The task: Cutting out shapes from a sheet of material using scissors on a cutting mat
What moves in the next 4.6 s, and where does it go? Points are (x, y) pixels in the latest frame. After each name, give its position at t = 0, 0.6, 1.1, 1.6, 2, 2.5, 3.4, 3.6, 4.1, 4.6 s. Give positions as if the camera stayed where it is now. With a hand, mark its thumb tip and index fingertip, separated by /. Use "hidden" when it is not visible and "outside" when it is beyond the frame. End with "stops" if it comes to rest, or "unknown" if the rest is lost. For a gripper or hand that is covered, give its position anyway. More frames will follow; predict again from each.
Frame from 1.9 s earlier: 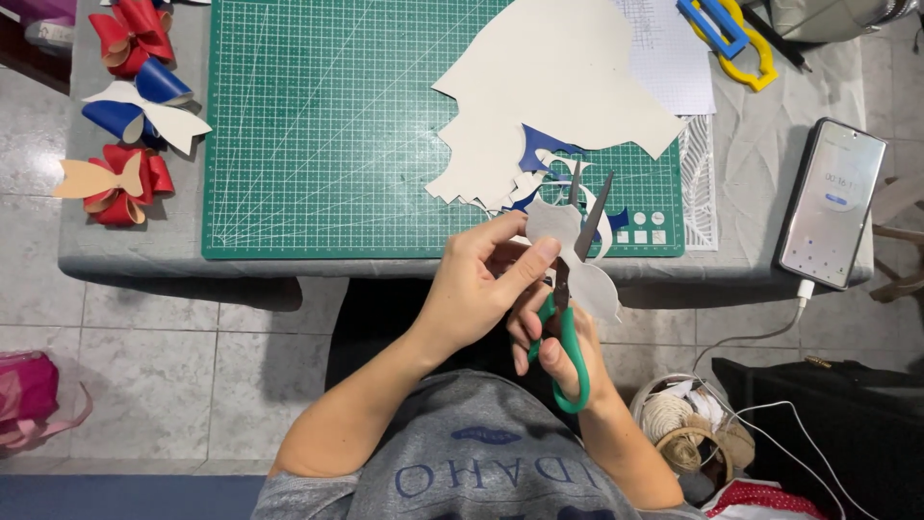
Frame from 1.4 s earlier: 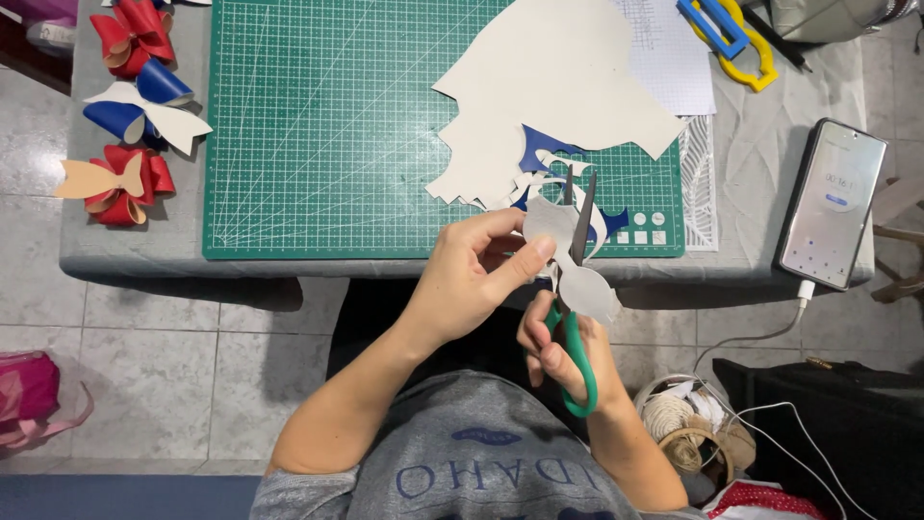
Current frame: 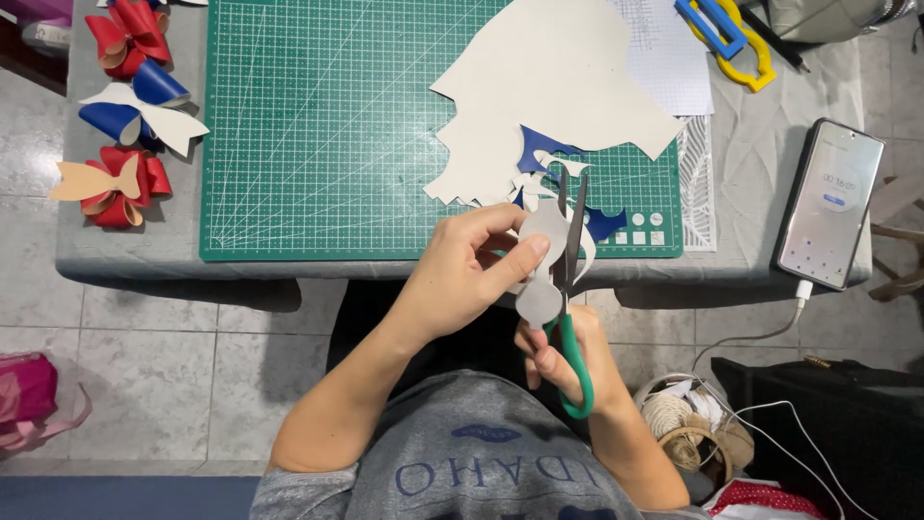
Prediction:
green-handled scissors: (563, 293) (561, 294) (558, 295) (563, 295) (563, 295) (564, 296) (574, 297) (571, 293) (560, 281) (562, 215)
rounded white and blue bow cutout: (543, 267) (534, 270) (528, 267) (538, 258) (535, 260) (528, 266) (534, 272) (543, 269) (537, 271) (547, 203)
left hand: (542, 243)/(541, 251) (551, 249)/(547, 252) (542, 254)/(538, 254) (546, 248)/(548, 250) (545, 253)/(542, 260) (541, 257)/(533, 268) (548, 259)/(543, 267) (549, 249)/(550, 256) (547, 239)/(549, 247) (555, 169)/(560, 182)
right hand: (533, 353)/(540, 358) (543, 362)/(532, 349) (541, 370)/(544, 359) (549, 366)/(537, 348) (548, 366)/(544, 352) (546, 371)/(557, 359) (553, 373)/(578, 364) (546, 373)/(557, 361) (525, 354)/(531, 342) (516, 284)/(531, 285)

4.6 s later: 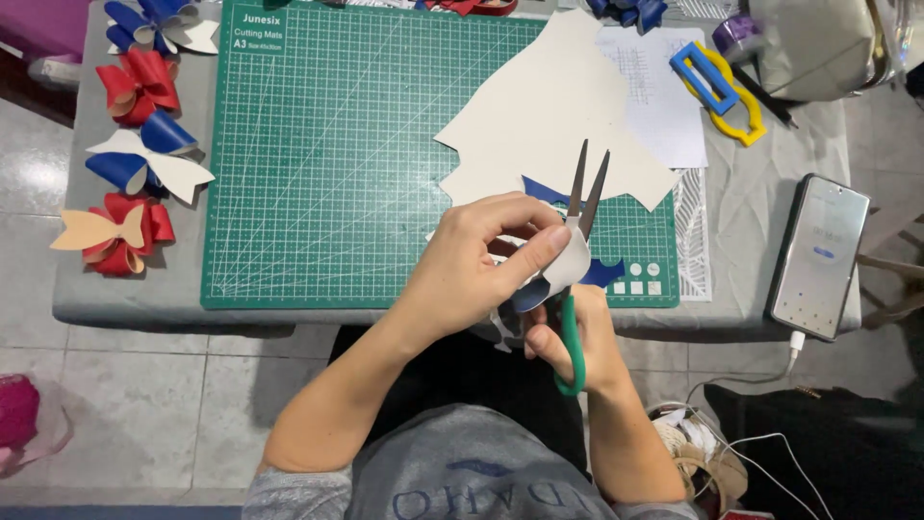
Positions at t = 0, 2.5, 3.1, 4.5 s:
green-handled scissors: (567, 267) (702, 340) (595, 310) (690, 365)
small white piece with stepped edge: (496, 218) (496, 218) (496, 218) (479, 396)
left hand: (564, 235)/(568, 245) (503, 45)/(493, 37) (521, 336)/(522, 290) (477, 378)/(474, 386)
right hand: (522, 336)/(535, 333) (636, 352)/(642, 365) (541, 316)/(583, 334) (606, 362)/(633, 376)

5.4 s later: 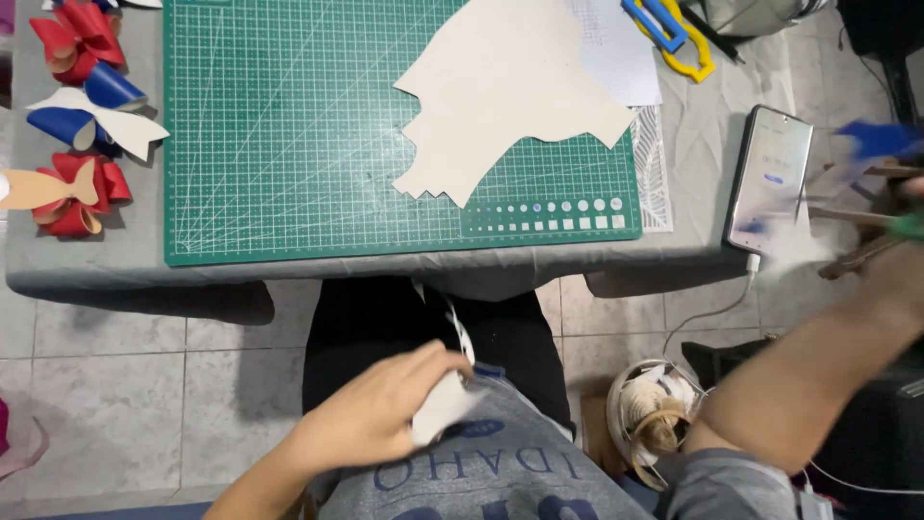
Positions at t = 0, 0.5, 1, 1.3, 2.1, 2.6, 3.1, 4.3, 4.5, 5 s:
green-handled scissors: (908, 225) outside (645, 252) (615, 248) (538, 338) (518, 341) (515, 329) stops
small white piece with stepped edge: (445, 406) (408, 445) (490, 230) (492, 238) (484, 248) (481, 256) (483, 267) stops
left hand: (443, 420)/(465, 373) (425, 447)/(423, 433) (488, 228)/(491, 194) (495, 229)/(494, 194) (489, 261)/(485, 264) (488, 269)/(484, 272) (490, 280)/(487, 285) stops
right hand: (896, 150)/(901, 135) outside/(923, 124) (574, 270)/(603, 274) (534, 269)/(564, 273) (514, 391)/(523, 376) (507, 386)/(512, 386) (502, 374)/(508, 378) (499, 372)/(509, 378) stops

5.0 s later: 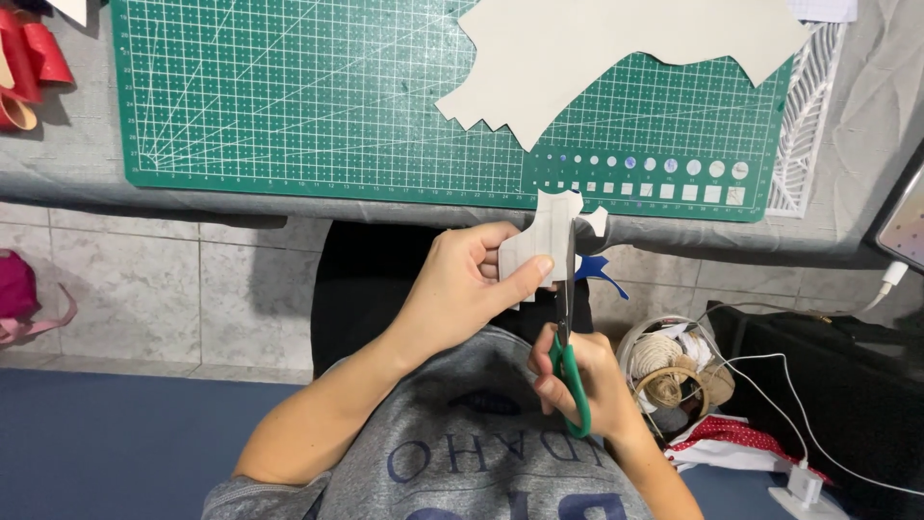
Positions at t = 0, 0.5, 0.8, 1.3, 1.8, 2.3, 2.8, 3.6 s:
small white piece with stepped edge: (539, 246) (540, 247) (538, 252) (539, 263) (539, 264) (538, 267) (539, 278) (546, 289)
left hand: (547, 265)/(537, 270) (548, 266)/(538, 271) (555, 246)/(542, 247) (554, 252)/(543, 257) (554, 253)/(541, 260) (552, 239)/(541, 243) (556, 251)/(544, 256) (565, 259)/(552, 264)

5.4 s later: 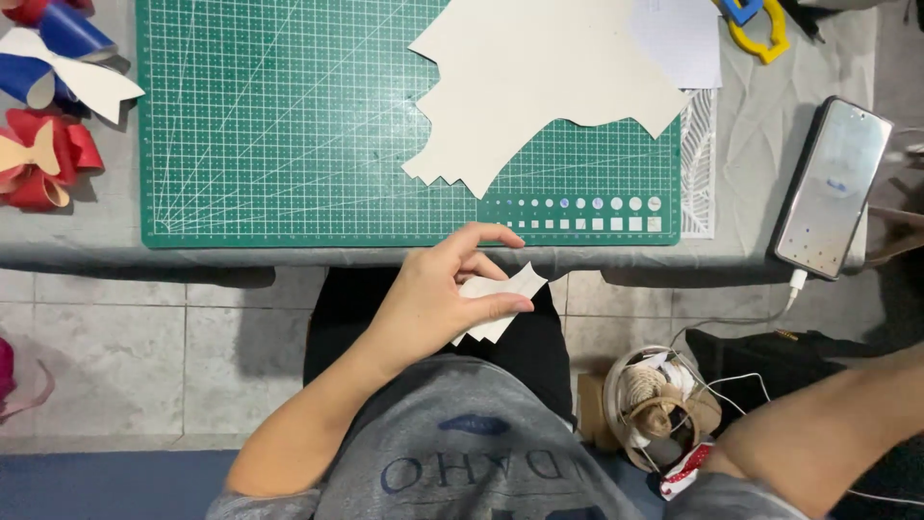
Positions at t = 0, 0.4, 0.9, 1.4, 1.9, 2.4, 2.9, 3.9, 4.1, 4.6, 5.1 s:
green-handled scissors: hidden (641, 228) (637, 215) (654, 216) (539, 298) (542, 292) (543, 289) (629, 223) (625, 217) (609, 261) (555, 316)
small white piece with stepped edge: (498, 303) (494, 286) (476, 280) (467, 231) (468, 208) (473, 209) (477, 207) (511, 228) (522, 224) (536, 190) (547, 202)
left hand: (532, 307)/(521, 248) (525, 301)/(526, 224) (512, 273)/(517, 220) (540, 239)/(526, 206) (521, 227)/(521, 226) (526, 227)/(520, 231) (529, 225)/(530, 224) (539, 271)/(481, 269) (528, 272)/(471, 269) (527, 221)/(522, 219) (541, 233)/(514, 250)
right hand: outside (550, 281)/(588, 287) (533, 263)/(581, 269) (546, 232)/(587, 254) (513, 356)/(511, 342) (508, 345)/(518, 342) (506, 335)/(523, 344) (552, 266)/(559, 240) (540, 253)/(549, 241) (566, 312)/(561, 314) (529, 369)/(536, 360)

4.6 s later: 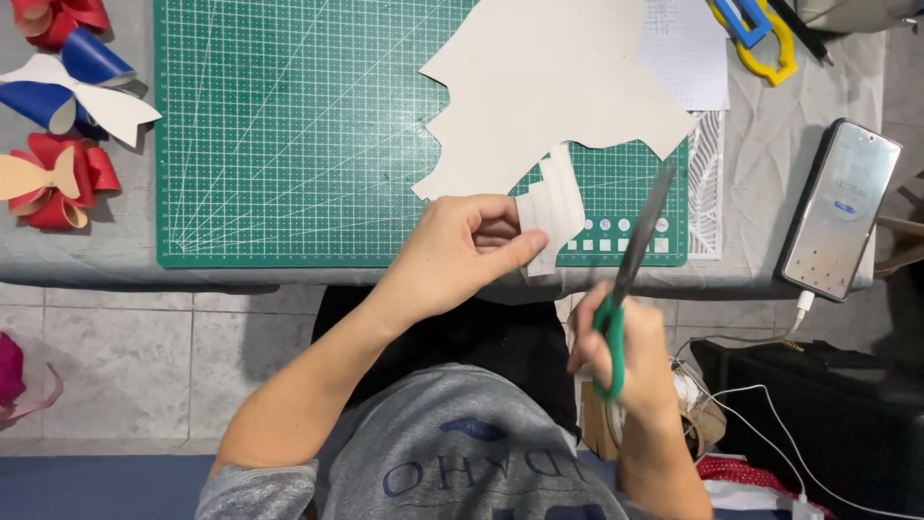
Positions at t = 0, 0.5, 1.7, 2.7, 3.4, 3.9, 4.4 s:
green-handled scissors: (624, 282) (568, 334) stops
small white piece with stepped edge: (552, 211) (563, 223) (570, 237) (570, 239) (566, 248) (563, 261) (557, 264)
left hand: (543, 242)/(537, 238) (557, 254)/(529, 270) (564, 265)/(528, 285) (564, 269)/(528, 286) (560, 244)/(552, 240) (559, 250)/(553, 247) (560, 237)/(554, 241)
right hand: (581, 333)/(573, 332) (543, 389)/(547, 377) (545, 391)/(550, 382) (545, 391)/(557, 390) (542, 389)/(559, 392) (539, 386)/(558, 390) (537, 380)/(556, 389)

